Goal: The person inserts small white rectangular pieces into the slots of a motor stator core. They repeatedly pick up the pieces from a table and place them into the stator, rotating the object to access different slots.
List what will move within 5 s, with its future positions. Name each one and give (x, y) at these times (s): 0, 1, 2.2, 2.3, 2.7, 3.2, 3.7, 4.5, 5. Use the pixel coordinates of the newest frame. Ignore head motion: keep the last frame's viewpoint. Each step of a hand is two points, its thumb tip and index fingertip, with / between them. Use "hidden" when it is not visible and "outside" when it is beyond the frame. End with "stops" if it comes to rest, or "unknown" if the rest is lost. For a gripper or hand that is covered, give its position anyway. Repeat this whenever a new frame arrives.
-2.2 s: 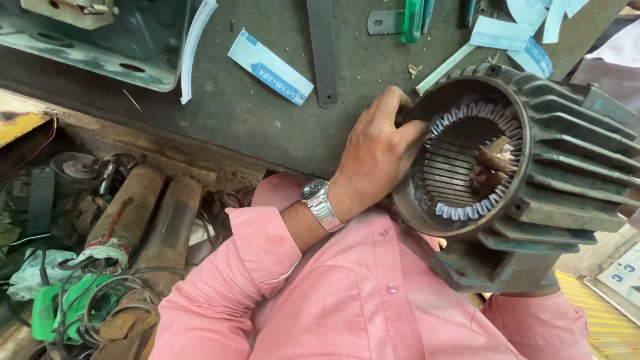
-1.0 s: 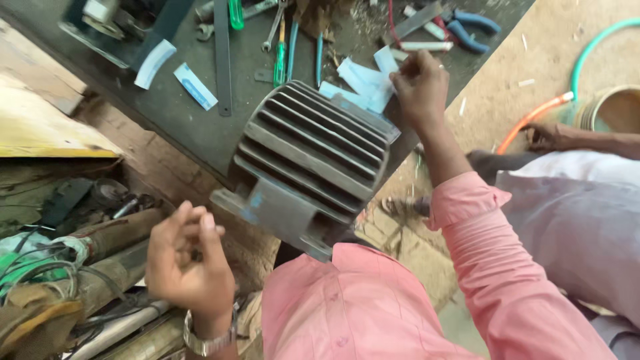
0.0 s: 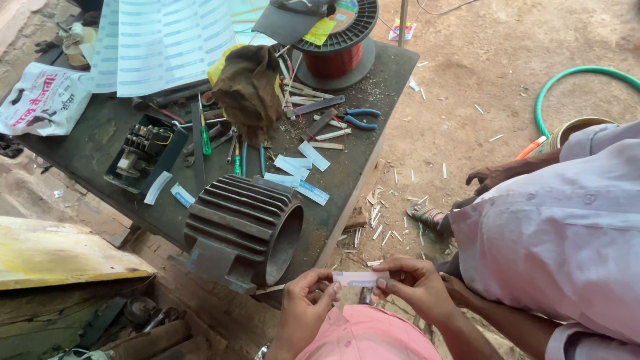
finned metal motor stator housing: (241, 230) (241, 230) (240, 220) (241, 219) (240, 221) (239, 226) (241, 224) (242, 213) (244, 214)
white-blue insulation paper strip: (358, 279) (283, 243) hidden hidden hidden hidden hidden hidden hidden
left hand: (338, 286)/(337, 282) (284, 288)/(285, 274) (261, 241)/(246, 219) (260, 240)/(245, 219) (259, 240)/(243, 220) (259, 242)/(242, 222) (260, 239)/(243, 219) (254, 231)/(239, 213) (255, 233)/(240, 215)
right hand: (382, 285)/(375, 273) (287, 251)/(290, 241) (277, 248)/(279, 236) (276, 248)/(278, 237) (280, 250)/(285, 243) (279, 247)/(286, 244) (275, 244)/(286, 244) (280, 243)/(281, 236) (281, 242)/(280, 234)

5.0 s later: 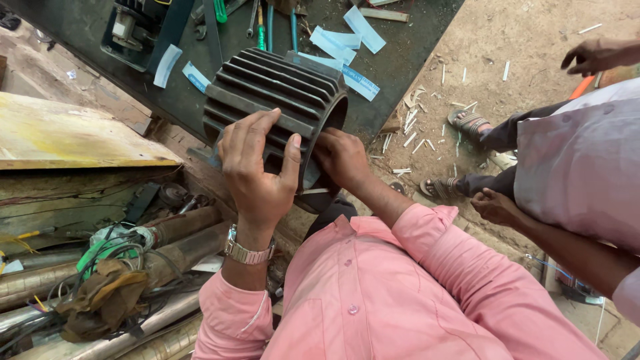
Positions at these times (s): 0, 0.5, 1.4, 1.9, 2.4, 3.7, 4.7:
finned metal motor stator housing: (275, 112) (274, 113) (284, 123) (270, 109) (268, 108) (274, 116) (281, 119)
left hand: (296, 135)/(277, 110) (283, 138)/(267, 115) (269, 132)/(276, 127) (277, 133)/(281, 128) (277, 132)/(278, 126) (267, 134)/(273, 129) (271, 133)/(273, 127)
right hand: (315, 149)/(313, 139) (317, 147)/(317, 132) (345, 181)/(354, 169) (346, 173)/(359, 163) (344, 164)/(361, 155) (355, 180)/(373, 161) (362, 181)/(378, 166)

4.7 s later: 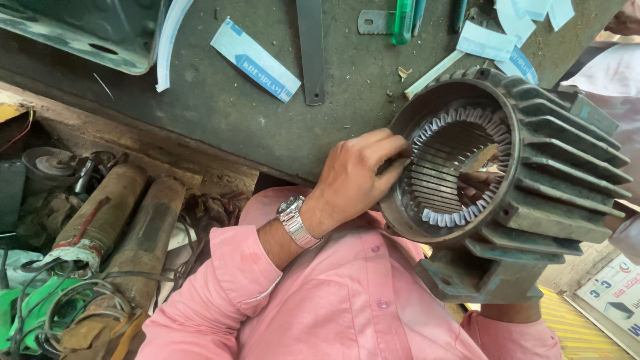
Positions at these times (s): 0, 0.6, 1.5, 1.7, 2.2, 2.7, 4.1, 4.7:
finned metal motor stator housing: (503, 180) (504, 182) (502, 182) (505, 180) (503, 183) (501, 186) (471, 164) (445, 135)
left hand: (406, 163)/(404, 149) (407, 163)/(405, 153) (403, 156)/(404, 144) (403, 154)/(403, 142) (401, 153)/(401, 141) (404, 161)/(400, 149) (389, 168)/(393, 154) (388, 244)/(370, 203)
right hand: (486, 194)/(490, 169) (489, 194)/(489, 170) (494, 189)/(488, 169) (494, 188)/(487, 169) (490, 185)/(486, 166) (489, 188)/(480, 181) (440, 152)/(435, 138) (446, 161)/(434, 147)

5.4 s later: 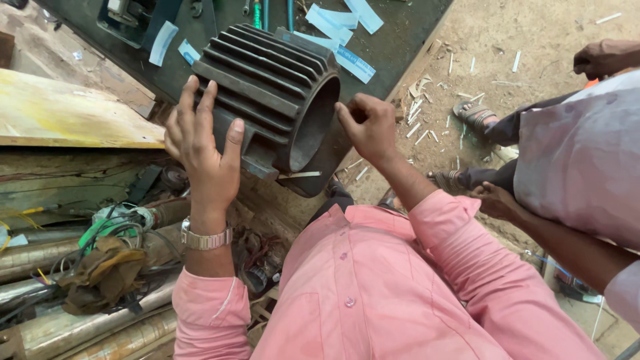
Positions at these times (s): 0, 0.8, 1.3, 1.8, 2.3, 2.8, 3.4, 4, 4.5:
white-blue insulation paper strip: (354, 64) (354, 64) (354, 64) (353, 58) (377, 125) (401, 160) (400, 183) (357, 184) hidden
white-blue insulation paper strip: (316, 41) (316, 41) (316, 41) (316, 41) (370, 121) (394, 170) hidden hidden hidden
left hand: (242, 121)/(214, 86) (238, 118)/(211, 84) (239, 119)/(213, 83) (236, 118)/(211, 83) (351, 158)/(348, 133) (362, 171)/(359, 149) (382, 178)/(379, 170) (351, 178)/(353, 177) (274, 102)/(248, 66)
right hand: (333, 108)/(346, 115) (300, 127)/(302, 109) (297, 124)/(304, 111) (351, 78)/(360, 66) (392, 146)/(396, 131) (418, 165)/(410, 159) (417, 183)/(409, 181) (361, 197)/(360, 171) (301, 133)/(305, 128)

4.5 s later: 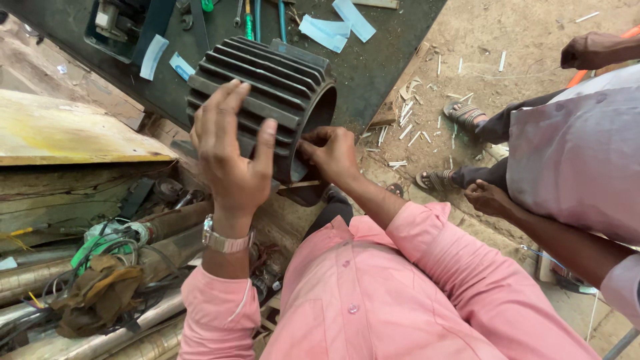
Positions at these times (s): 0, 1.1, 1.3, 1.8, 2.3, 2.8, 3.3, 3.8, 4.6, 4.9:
finned metal motor stator housing: (260, 110) (267, 111) (265, 112) (266, 111) (277, 102) (279, 111) (273, 115) stops
left hand: (268, 118)/(241, 84) (270, 126)/(252, 88) (271, 125)/(252, 87) (297, 160)/(280, 181) (280, 163)/(266, 177) (278, 163)/(268, 179) (277, 164)/(270, 184) (281, 163)/(272, 183) (280, 166)/(271, 186) (280, 171)/(271, 188)

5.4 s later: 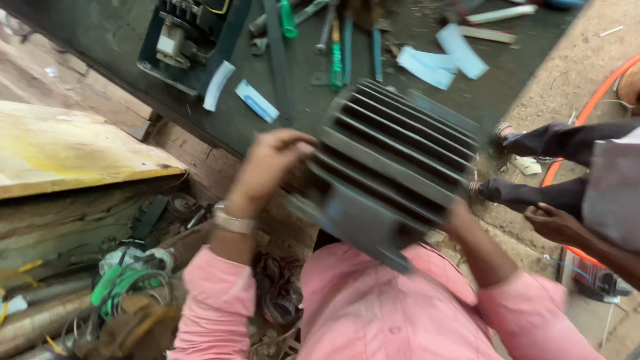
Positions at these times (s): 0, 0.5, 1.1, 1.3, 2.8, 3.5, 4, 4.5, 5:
finned metal motor stator housing: (390, 170) (390, 180) (397, 182) (403, 194) hidden (363, 147) (363, 147) (363, 147) (370, 147)
white-blue insulation paper strip: hidden hidden hidden hidden (405, 226) (419, 227) (469, 312) (462, 279) hidden
left hand: (307, 150)/(315, 146) (331, 156)/(337, 151) (343, 162)/(346, 162) (346, 170)/(348, 169) (484, 263)/(483, 253) (454, 195)/(455, 159) (449, 317)/(449, 308) (456, 272)/(451, 266) (432, 180)/(423, 159)
right hand: (412, 190)/(414, 187) (442, 238)/(443, 237) (450, 251)/(451, 249) (452, 246)/(454, 243) (407, 227)/(415, 221) (423, 235)/(424, 227) (462, 321)/(458, 296) (465, 291)/(465, 265) (387, 186)/(385, 181)

